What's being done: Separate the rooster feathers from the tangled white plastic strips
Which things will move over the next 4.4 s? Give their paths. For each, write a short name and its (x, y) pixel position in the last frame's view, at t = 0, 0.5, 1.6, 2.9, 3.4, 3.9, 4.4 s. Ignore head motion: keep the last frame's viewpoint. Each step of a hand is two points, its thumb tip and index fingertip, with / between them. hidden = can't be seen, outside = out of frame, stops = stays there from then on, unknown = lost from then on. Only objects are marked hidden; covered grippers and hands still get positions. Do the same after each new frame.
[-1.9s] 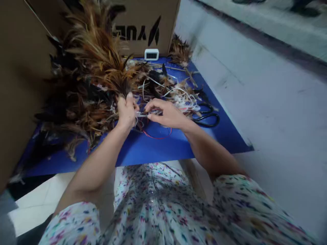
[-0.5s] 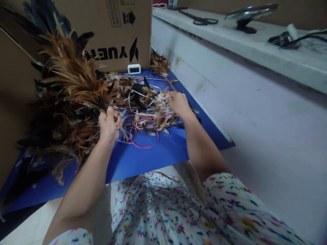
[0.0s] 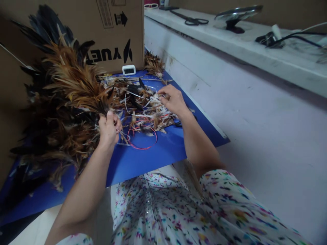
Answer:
brown and black feather bundle on a stick: (76, 78) (77, 77) (79, 76) (79, 73) (80, 74) (82, 74) (90, 75)
long white plastic strip: (155, 99) (154, 100) (151, 99) (175, 87) (210, 75) (272, 53) (133, 121)
left hand: (114, 105)/(112, 118) (115, 105)/(113, 118) (116, 106)/(114, 120) (116, 107)/(117, 119) (117, 107)/(117, 120) (118, 106)/(118, 121) (121, 108)/(120, 121)
right hand: (161, 97)/(156, 95) (158, 102)/(156, 104) (156, 97)/(154, 98) (205, 37)/(206, 29) unknown

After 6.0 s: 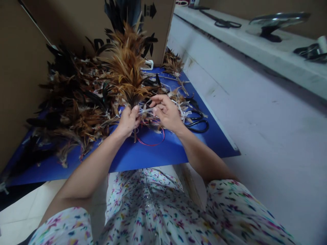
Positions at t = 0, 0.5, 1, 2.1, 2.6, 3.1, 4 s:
brown and black feather bundle on a stick: hidden (129, 62) (135, 66) (138, 75) (140, 69) (145, 61) (173, 84)
long white plastic strip: (147, 110) (144, 113) (145, 114) (146, 114) (145, 111) (147, 110) (164, 113)
right hand: (151, 108)/(151, 100) (147, 114)/(145, 115) (147, 113)/(145, 114) (149, 112)/(148, 116) (148, 110)/(146, 110) (151, 107)/(152, 106) (181, 109)/(184, 117)

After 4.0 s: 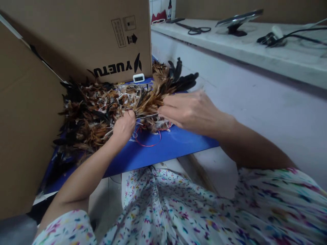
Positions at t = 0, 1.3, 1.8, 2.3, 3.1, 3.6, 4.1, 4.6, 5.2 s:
brown and black feather bundle on a stick: (159, 92) hidden (131, 54) (131, 60) (113, 76) (122, 86) (129, 86) (140, 86) (142, 89)
long white plastic strip: (148, 116) (126, 102) (141, 102) (129, 125) (130, 121) (128, 119) (131, 117) (133, 117) (133, 116)
right hand: (157, 112)/(165, 116) (159, 86)/(160, 88) (148, 104)/(148, 107) (126, 123)/(133, 122) (132, 119)/(137, 123) (130, 119)/(129, 121) (132, 116)/(132, 119) stops

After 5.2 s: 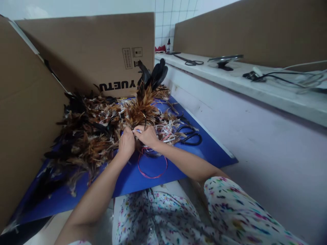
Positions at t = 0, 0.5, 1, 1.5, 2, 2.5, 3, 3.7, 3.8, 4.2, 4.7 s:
brown and black feather bundle on a stick: (146, 105) (145, 98) (144, 97) (146, 96) (148, 98) (146, 99) (145, 100) (153, 108) (149, 115) (153, 132) (149, 135)
long white plastic strip: (135, 131) (133, 130) (133, 129) (135, 129) (135, 129) (134, 129) (135, 131) (137, 127) (139, 127) (134, 118) (123, 120)
left hand: (131, 133)/(132, 133) (131, 130)/(134, 133) (132, 130)/(134, 127) (131, 132)/(134, 125) (134, 130)/(135, 125) (133, 131)/(134, 126) (131, 132)/(134, 128) (124, 132)/(126, 125) (123, 132)/(126, 125) (122, 134)/(126, 130) (117, 135)/(123, 129)
right hand: (134, 130)/(133, 131) (134, 129)/(134, 131) (136, 128)/(136, 132) (136, 127)/(137, 133) (133, 126)/(145, 133) (132, 126)/(145, 133) (138, 129)/(138, 134) (146, 124)/(145, 128) (146, 123)/(146, 127) (134, 108)/(137, 110) (121, 115)/(123, 116)

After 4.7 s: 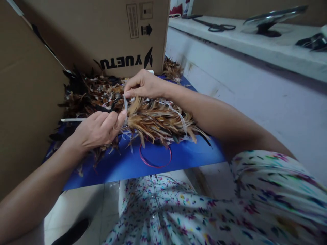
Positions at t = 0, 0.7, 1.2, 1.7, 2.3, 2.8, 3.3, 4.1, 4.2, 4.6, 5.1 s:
brown and black feather bundle on a stick: (156, 121) (136, 128) (128, 106) (128, 60) (153, 60) (149, 77) (146, 82) (151, 82) (155, 84) (158, 93) (157, 95)
long white plastic strip: (126, 102) (168, 94) (186, 110) (192, 114) stops
left hand: (120, 120)/(126, 113) (84, 123)/(94, 122) (68, 118)/(81, 103) (84, 109)/(87, 102) (140, 112)/(134, 115) (142, 109)/(138, 115) (138, 113)/(139, 117) (136, 113)/(138, 122) (136, 114)/(138, 122) (136, 113)/(137, 118) (138, 114)/(139, 119)
right hand: (123, 97)/(126, 99) (181, 86)/(171, 82) (201, 80)/(194, 90) (173, 95)/(170, 88) (137, 114)/(145, 117) (143, 113)/(144, 118) (141, 115)/(140, 117) (139, 114)/(141, 117) (139, 115)/(141, 118) (140, 116)/(142, 120) (141, 120)/(144, 122)

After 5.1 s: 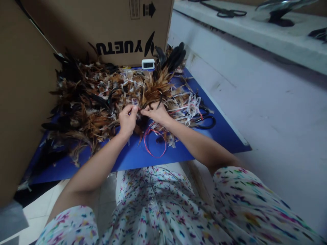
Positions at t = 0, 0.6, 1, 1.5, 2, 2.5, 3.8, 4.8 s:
brown and black feather bundle on a stick: (157, 85) (143, 89) (130, 92) (134, 94) (134, 95) (134, 95) (135, 93) (139, 94)
left hand: (137, 105)/(138, 110) (138, 107)/(139, 112) (140, 112)/(142, 115) (141, 114)/(141, 114) (140, 118)/(144, 116) (143, 116)/(143, 117) (144, 117)/(140, 116) (144, 115)/(145, 118)
right hand: (140, 112)/(142, 114) (143, 115)/(143, 116) (143, 114)/(144, 117) (145, 113)/(152, 116) (146, 114)/(145, 116) (147, 105)/(151, 113) (146, 114)/(142, 114) (147, 113)/(144, 113)

